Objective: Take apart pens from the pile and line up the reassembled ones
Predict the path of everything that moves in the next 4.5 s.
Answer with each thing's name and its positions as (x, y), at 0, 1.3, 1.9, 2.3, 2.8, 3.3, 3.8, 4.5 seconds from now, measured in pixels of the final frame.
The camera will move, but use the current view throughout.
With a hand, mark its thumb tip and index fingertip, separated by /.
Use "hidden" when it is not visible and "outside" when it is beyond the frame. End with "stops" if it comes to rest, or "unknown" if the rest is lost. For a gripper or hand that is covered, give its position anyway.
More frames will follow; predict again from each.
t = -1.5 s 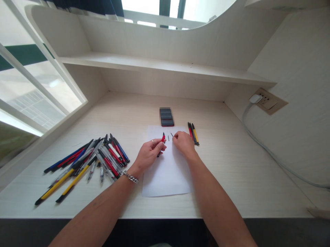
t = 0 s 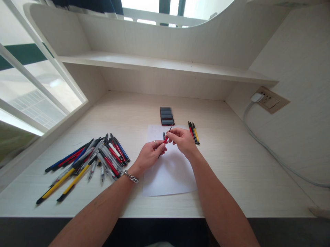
black pen tip section: (164, 135) (164, 135) (164, 135) (164, 135) (164, 135) (164, 135) (164, 134) (181, 126)
small metal spring: hidden hidden (177, 127) (177, 128) (171, 131) (169, 127) (168, 126) (175, 131)
right hand: (168, 133)/(167, 136) (171, 136)/(170, 137) (179, 124)/(179, 124) (179, 124)/(179, 123) (172, 129)/(171, 129) (168, 132)/(166, 133) (163, 137)/(166, 138) (185, 121)/(187, 117)

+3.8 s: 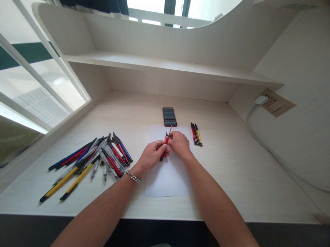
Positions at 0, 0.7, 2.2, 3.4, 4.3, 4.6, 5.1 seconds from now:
red pen: (166, 145) (170, 146) (167, 149) (168, 150) stops
thin ink refill: (170, 132) (176, 136) hidden hidden hidden hidden hidden
black pen tip section: (167, 135) (185, 128) (172, 137) (172, 137) (171, 137) stops
small metal spring: (171, 127) (179, 132) hidden hidden hidden hidden hidden
left hand: (169, 144)/(170, 147) (172, 148)/(173, 149) (171, 147)/(173, 150) (173, 150)/(170, 150) stops
right hand: (166, 138)/(169, 139) (189, 123)/(191, 118) (174, 130)/(174, 129) (170, 132)/(173, 135) (170, 133)/(172, 137) (173, 131)/(168, 133) (170, 132)/(174, 139)

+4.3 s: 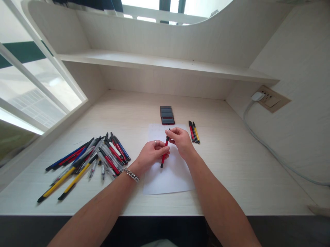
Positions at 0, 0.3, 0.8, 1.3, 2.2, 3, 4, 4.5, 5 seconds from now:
red pen: (166, 148) (165, 149) (165, 150) (161, 140) (189, 131) (192, 134) (186, 129) stops
black pen tip section: (168, 135) (168, 136) (168, 137) (157, 128) (182, 142) (183, 143) (174, 129) stops
left hand: (170, 147)/(167, 148) (170, 145)/(169, 148) (171, 148)/(168, 150) (163, 139)/(162, 138) (169, 147)/(168, 144) (169, 148)/(169, 146) (164, 148)/(168, 147) stops
right hand: (167, 131)/(169, 135) (170, 128)/(165, 131) (167, 130)/(171, 137) (164, 134)/(165, 139) (198, 118)/(193, 122) (203, 119)/(197, 128) (176, 126)/(178, 128) (175, 129)/(175, 131) (178, 129)/(176, 131)

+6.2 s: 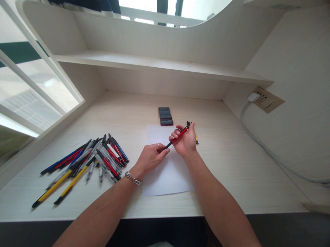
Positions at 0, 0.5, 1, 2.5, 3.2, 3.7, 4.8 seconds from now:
red pen: (176, 138) (175, 138) (174, 143) (197, 133) stops
blue pen: (65, 158) (65, 158) (65, 158) (65, 158) (65, 158) (65, 158) (77, 135)
left hand: (170, 149)/(166, 155) (168, 149)/(166, 155) (166, 146)/(166, 149) (167, 149)/(168, 148) (164, 149)/(166, 147) (126, 141)/(129, 140) (81, 129)/(79, 133)
right hand: (193, 122)/(180, 127) (188, 122)/(182, 128) (181, 139)/(180, 141) (197, 132)/(196, 133) (187, 132)/(185, 132) (167, 149)/(165, 149) (166, 148)/(165, 148)

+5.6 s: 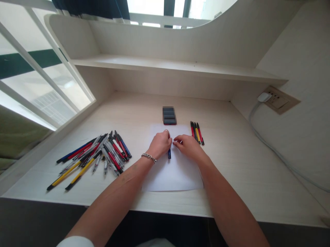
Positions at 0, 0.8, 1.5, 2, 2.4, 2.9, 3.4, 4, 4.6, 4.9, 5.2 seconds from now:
left hand: (170, 138)/(169, 138) (163, 142)/(163, 144) (169, 141)/(169, 139) (173, 140)/(171, 137) (175, 145)/(170, 145) (175, 144)/(174, 147) stops
right hand: (175, 142)/(174, 142) (176, 140)/(174, 144) (169, 133)/(170, 137) (169, 132)/(169, 129) (170, 128)/(169, 132) (171, 128)/(168, 132) (171, 129)/(168, 131) (170, 129)/(168, 131) (169, 132)/(170, 132) stops

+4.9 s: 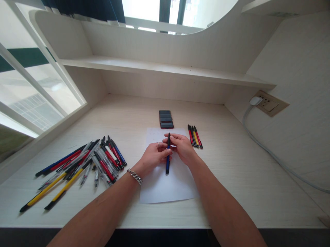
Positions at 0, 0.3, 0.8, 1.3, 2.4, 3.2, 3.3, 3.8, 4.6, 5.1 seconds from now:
blue pen: (168, 155) (168, 156) (168, 156) (166, 162) (162, 161) (162, 162) (162, 162) (164, 163) (164, 164) (165, 161)
black pen tip section: (169, 139) (170, 139) (170, 138) (170, 134) (160, 137) stops
thin ink refill: hidden hidden hidden (168, 145) (161, 143) (162, 143) (162, 143) (164, 142) (169, 139) (167, 136)
left hand: (175, 151)/(172, 151) (175, 150)/(172, 150) (174, 150)/(173, 150) (172, 153)/(172, 149) (164, 151)/(165, 148) (165, 152)/(165, 148) (165, 152)/(165, 148) (169, 152)/(169, 149) (168, 152)/(168, 149) (167, 149)/(166, 142)
right hand: (169, 134)/(166, 136) (168, 136)/(168, 137) (168, 137)/(167, 136) (170, 132)/(168, 131) (163, 133)/(162, 135) (164, 135)/(162, 135) (163, 134)/(162, 134) (164, 144)/(164, 145) (169, 134)/(168, 138) (164, 141)/(163, 145)

